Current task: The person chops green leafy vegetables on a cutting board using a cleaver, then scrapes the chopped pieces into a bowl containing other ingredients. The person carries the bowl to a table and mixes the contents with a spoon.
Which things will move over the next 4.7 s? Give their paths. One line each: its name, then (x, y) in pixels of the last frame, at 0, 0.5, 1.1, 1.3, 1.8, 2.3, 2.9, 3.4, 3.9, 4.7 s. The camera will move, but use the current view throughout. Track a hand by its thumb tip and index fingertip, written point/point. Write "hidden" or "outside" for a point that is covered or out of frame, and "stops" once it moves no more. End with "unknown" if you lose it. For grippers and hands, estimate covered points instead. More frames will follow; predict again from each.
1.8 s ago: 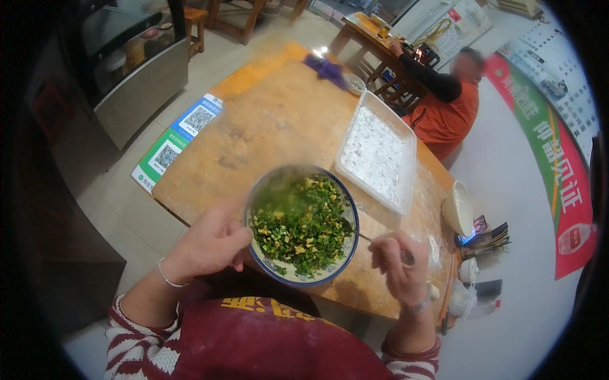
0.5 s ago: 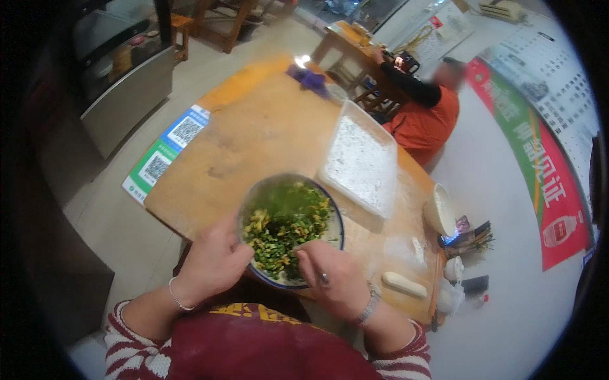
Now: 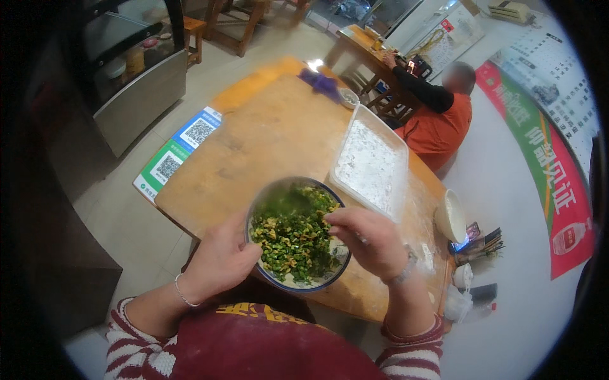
blue-rimmed bowl of chopped greens: (299, 235) (303, 240) (305, 242) (305, 242) (306, 242) (305, 241) (307, 242) (309, 247) stops
long metal spoon: (331, 219) (356, 217) (366, 222) (351, 256) (362, 248) (345, 252) (347, 242) (343, 233) (349, 198) (365, 245)
left hand: (251, 247)/(260, 216) (254, 246)/(266, 216) (255, 246)/(265, 223) (255, 244)/(264, 214) (255, 245)/(263, 215) (255, 250)/(265, 214) (259, 243)/(269, 202) (259, 245)/(270, 208) (256, 243)/(271, 207) (256, 242)/(268, 216)
right hand: (335, 235)/(333, 223) (362, 231)/(361, 221) (376, 233)/(370, 233) (367, 245)/(355, 257) (388, 241)/(367, 251) (351, 253)/(347, 248) (355, 256)/(348, 245) (355, 252)/(347, 238) (365, 208)/(355, 201) (380, 249)/(369, 248)

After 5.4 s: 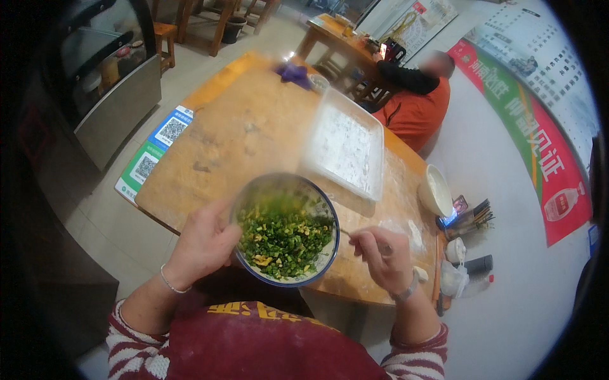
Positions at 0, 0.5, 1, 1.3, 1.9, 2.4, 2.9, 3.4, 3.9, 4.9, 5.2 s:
blue-rimmed bowl of chopped greens: (285, 229) (285, 229) (284, 230) (286, 230) (293, 216) (295, 216) (293, 218) (295, 213) (299, 217) stops
long metal spoon: (347, 234) (342, 237) (345, 222) (357, 229) (343, 246) (349, 225) (318, 272) (333, 250) (315, 241) (338, 210) (356, 214)
left hand: (233, 228)/(243, 208) (233, 232)/(242, 204) (239, 244)/(239, 214) (241, 243)/(239, 212) (266, 251)/(252, 226) (252, 252)/(249, 225) (255, 241)/(255, 212) (259, 243)/(260, 215) (264, 243)/(263, 211) (260, 241)/(264, 212) (258, 240)/(263, 213)
right hand: (359, 233)/(351, 235) (361, 225)/(340, 235) (357, 234)/(352, 235) (378, 227)/(364, 237) (358, 239)/(347, 253) (366, 220)/(353, 228) (328, 287)/(323, 279) (335, 257)/(333, 253) (314, 242)/(315, 242) (347, 215)/(341, 213) (370, 215)/(364, 222)

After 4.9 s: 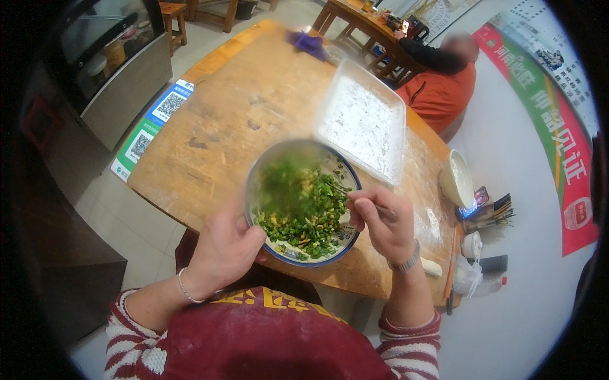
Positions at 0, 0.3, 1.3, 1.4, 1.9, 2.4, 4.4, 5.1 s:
long metal spoon: (349, 195) (371, 200) (368, 194) (363, 182) (352, 222) (362, 207) (355, 193) (364, 168)
left hand: (257, 227)/(264, 194) (255, 226)/(263, 195) (256, 230)/(259, 189) (257, 231)/(259, 189) (259, 230)/(263, 198) (257, 232)/(253, 187) (261, 225)/(263, 188) (258, 227)/(259, 191)
right hand: (360, 201)/(353, 199) (387, 203)/(379, 210) (376, 208)/(374, 196) (371, 195)/(366, 187) (372, 210)/(357, 218) (381, 218)/(369, 216) (367, 213)/(362, 198) (380, 190)/(373, 177)

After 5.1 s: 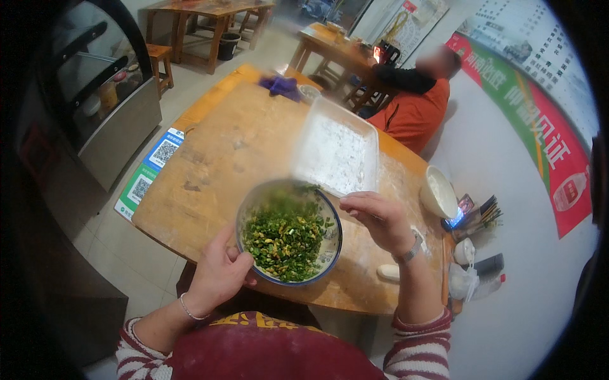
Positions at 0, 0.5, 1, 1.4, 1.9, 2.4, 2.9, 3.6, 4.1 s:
long metal spoon: (336, 197) (341, 198) (346, 217) (332, 195) (337, 194) (343, 248) (349, 256) (349, 246) (353, 243)
right hand: (353, 214)/(344, 203) (358, 214)/(351, 204) (364, 231)/(357, 221) (347, 209)/(341, 199) (358, 208)/(349, 201) (353, 269)/(352, 259) (368, 263)/(361, 260) (369, 260)/(359, 255) (374, 255)/(363, 255)

